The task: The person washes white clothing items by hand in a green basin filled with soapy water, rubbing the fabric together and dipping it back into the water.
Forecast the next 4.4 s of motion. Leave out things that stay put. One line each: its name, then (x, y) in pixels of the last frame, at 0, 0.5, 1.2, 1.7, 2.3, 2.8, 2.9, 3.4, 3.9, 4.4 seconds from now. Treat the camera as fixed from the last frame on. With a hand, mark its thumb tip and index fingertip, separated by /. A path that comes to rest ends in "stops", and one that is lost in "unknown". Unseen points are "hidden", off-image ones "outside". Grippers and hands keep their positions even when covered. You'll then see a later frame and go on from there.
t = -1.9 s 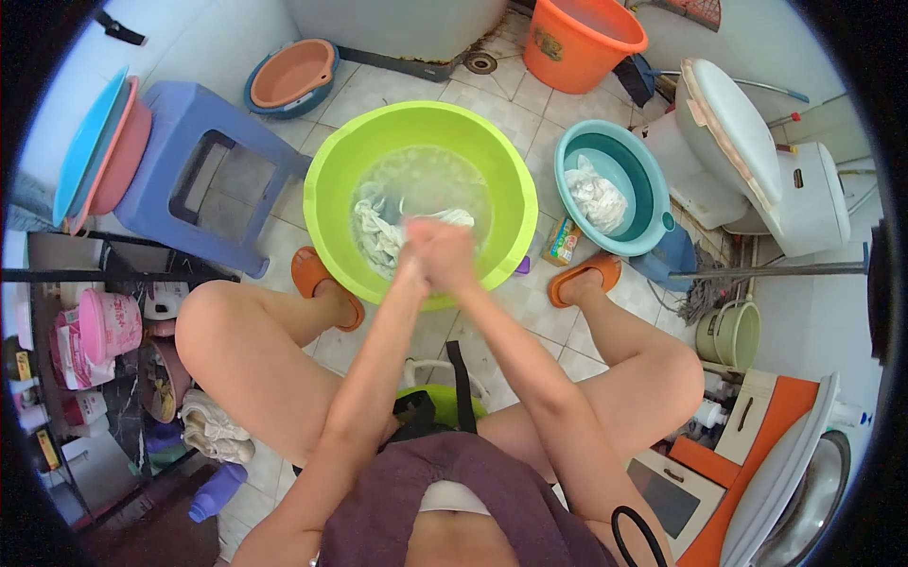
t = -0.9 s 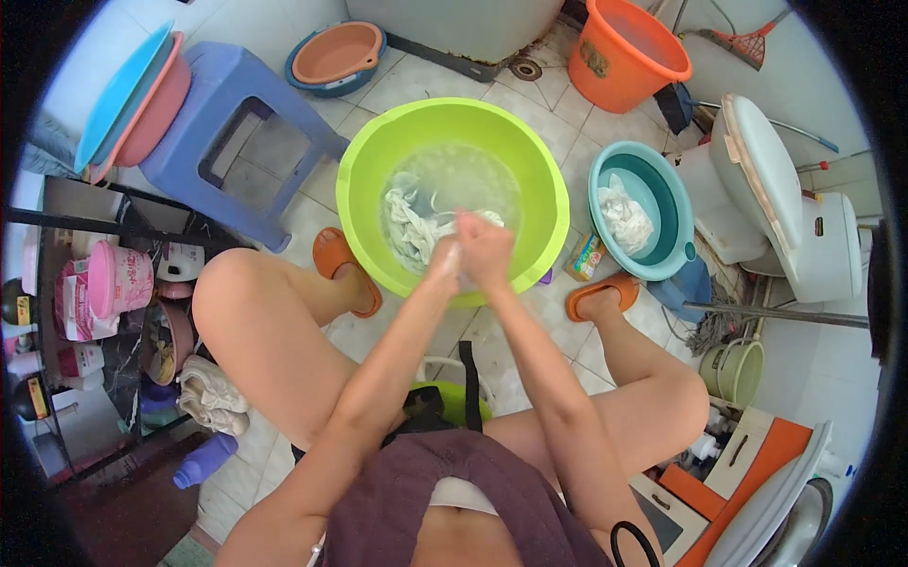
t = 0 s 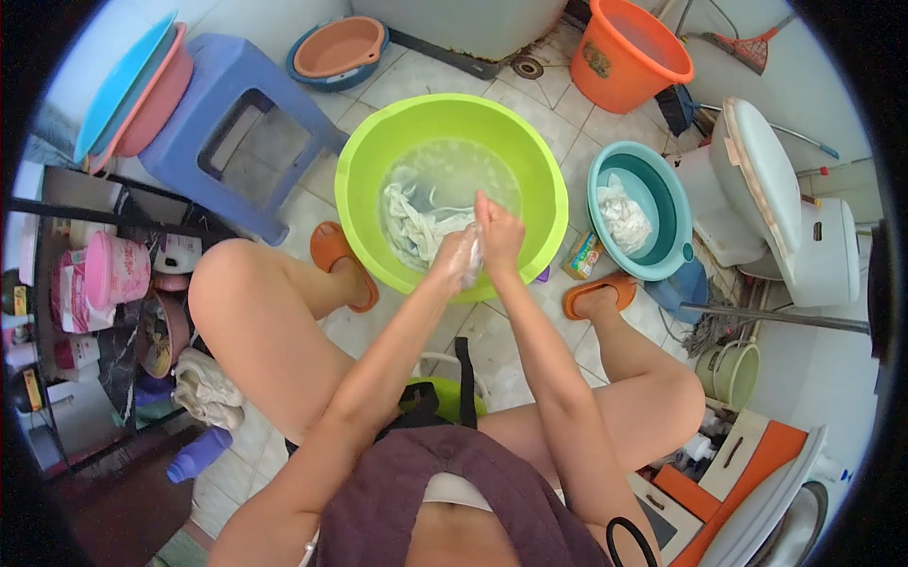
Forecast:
white garment: (450, 234) (444, 236) (467, 223) (447, 240) (469, 226) (464, 224) (444, 238) (436, 228) (457, 226) (449, 243)
left hand: (471, 226)/(479, 235) (454, 219)/(470, 231) (454, 194)/(464, 203) (466, 226)/(480, 232) (462, 221)/(474, 232) (422, 230)/(431, 246) (472, 228)/(476, 246) (465, 200)/(474, 216) (449, 174)/(455, 177) (442, 192)/(449, 194)
right hand: (476, 204)/(478, 217) (466, 204)/(471, 228) (493, 177)/(485, 199) (442, 222)/(445, 227) (427, 234)/(431, 247) (443, 224)/(443, 231) (470, 212)/(465, 225) (472, 182)/(471, 205) (467, 170)/(469, 180) (454, 191)/(456, 202)

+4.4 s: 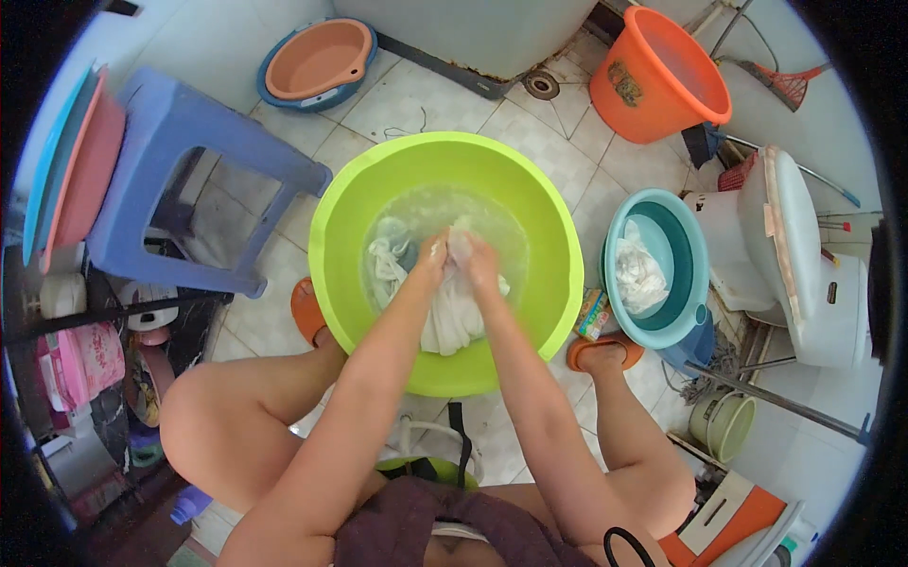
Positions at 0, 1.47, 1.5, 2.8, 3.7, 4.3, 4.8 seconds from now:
white garment: (454, 295) (495, 313) (488, 307) (457, 320) (467, 306) (469, 283) (472, 297)
left hand: (448, 232)/(456, 234) (481, 276)/(494, 289) (478, 268)/(488, 282) (499, 285)/(507, 309) (451, 280)/(473, 295) (457, 222)/(459, 231) (455, 236)/(461, 244)
right hand: (463, 239)/(464, 250) (513, 269)/(506, 283) (526, 260)/(514, 277) (498, 279)/(502, 292) (451, 279)/(456, 284) (494, 224)/(493, 226) (491, 258)/(499, 259)

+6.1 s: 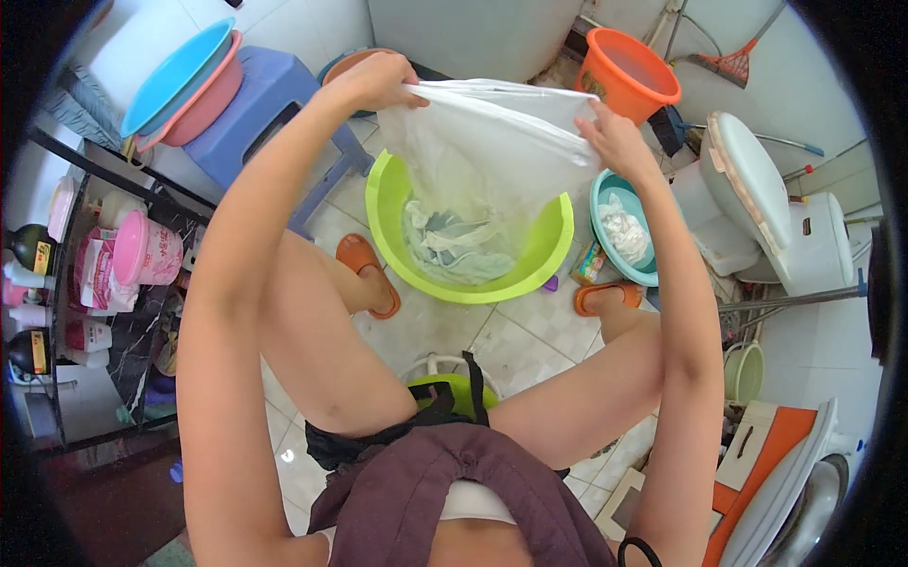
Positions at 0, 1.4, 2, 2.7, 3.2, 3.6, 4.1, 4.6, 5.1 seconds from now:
white garment: (490, 149) (481, 134) (532, 150) (488, 236) (495, 237) stops
left hand: (418, 100)/(408, 91) (439, 23)/(450, 47) (500, 99)/(512, 124) (497, 197)/(502, 206) (486, 223)/(493, 222) (487, 235)/(494, 237) stops
right hand: (579, 123)/(588, 122) (568, 125)/(573, 131) (600, 80)/(575, 96) (577, 226)/(581, 236) (543, 265)/(558, 269) (543, 261)/(558, 268) (541, 262)/(557, 266) (534, 285)/(545, 279) (534, 278)/(538, 275)

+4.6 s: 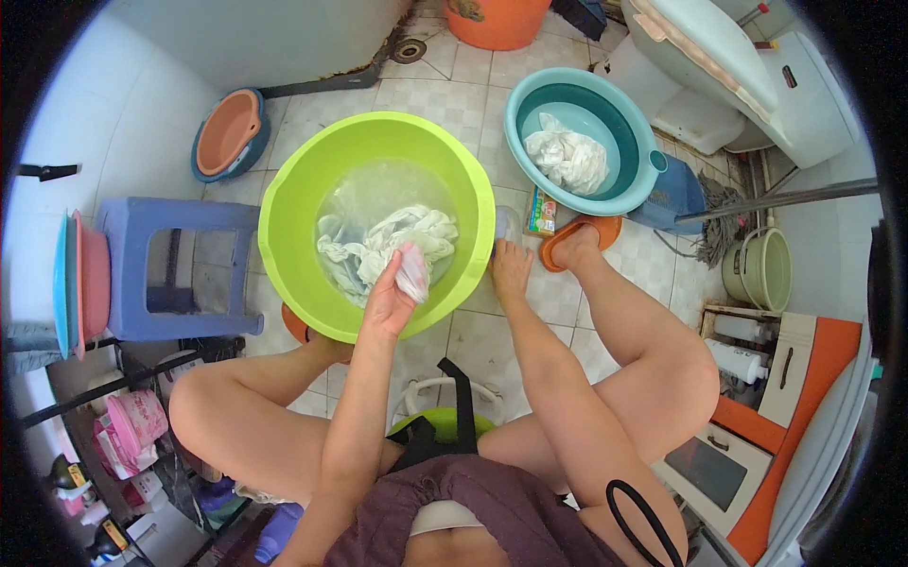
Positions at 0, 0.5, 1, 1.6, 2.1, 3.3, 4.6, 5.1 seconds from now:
white garment: (409, 248) (411, 249) (404, 252) (391, 249) (405, 253) (377, 263) (365, 270) (393, 246)
purple soap bar: hidden (495, 247) (459, 201) (403, 246) (515, 231) (473, 285) stops
left hand: (396, 253)/(410, 245) (400, 253)/(413, 245) (416, 249)/(425, 237) (417, 274)/(421, 259) (403, 256)/(408, 235) (355, 246)/(376, 249) (380, 239)/(406, 242) (367, 234)/(393, 229)
right hand: (492, 257)/(501, 247) (489, 249)/(493, 243) (443, 198)/(441, 185) (392, 247)/(401, 240) (517, 206)/(515, 208) (372, 216)/(379, 236) (395, 223)/(418, 233) (389, 178)/(409, 208)

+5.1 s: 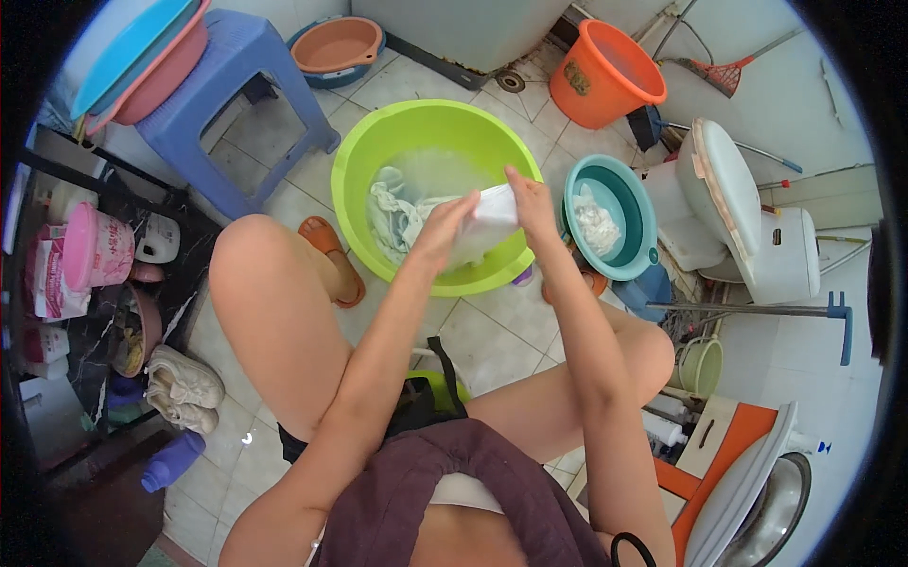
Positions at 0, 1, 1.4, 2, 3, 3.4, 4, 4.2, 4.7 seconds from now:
white garment: (482, 217) (447, 231) (435, 227) (454, 230) (449, 231) (476, 221) (424, 225) (450, 231) (449, 230)
left hand: (475, 196)/(490, 205) (482, 218)/(497, 227) (470, 222)/(484, 233) (489, 218)/(505, 236) (479, 209)/(496, 220) (469, 195)/(482, 208) (458, 218)/(473, 218) (488, 219)/(502, 230) (482, 221)/(494, 232)
right hand: (511, 168)/(508, 197) (485, 200)/(489, 216) (448, 224)/(457, 224) (488, 206)/(492, 226) (487, 201)/(494, 221) (484, 193)/(487, 212) (444, 205)/(459, 229) (489, 196)/(493, 215) (487, 194)/(492, 217)

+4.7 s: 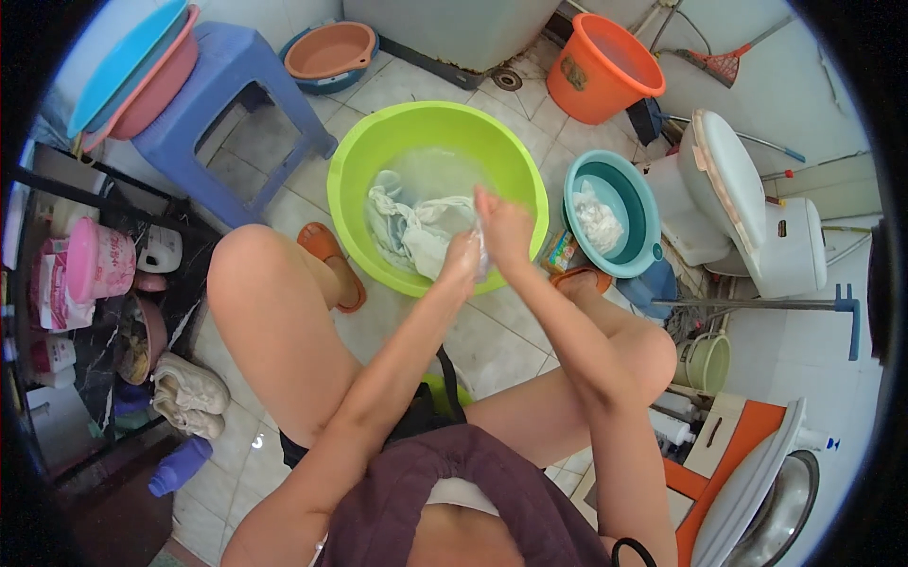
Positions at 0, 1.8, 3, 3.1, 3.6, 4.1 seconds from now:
white garment: (440, 231) (440, 208) (432, 233) (447, 227) (439, 209) (438, 204)
left hand: (474, 221)/(487, 231) (416, 155)/(414, 151) (423, 218)/(419, 216) (417, 194)/(429, 199) (406, 168)/(415, 172) (394, 187)/(394, 198)
right hand: (476, 194)/(483, 216) (454, 145)/(460, 145) (441, 231)/(444, 204) (455, 209)/(473, 198) (469, 184)/(487, 177) (483, 186)/(488, 193)

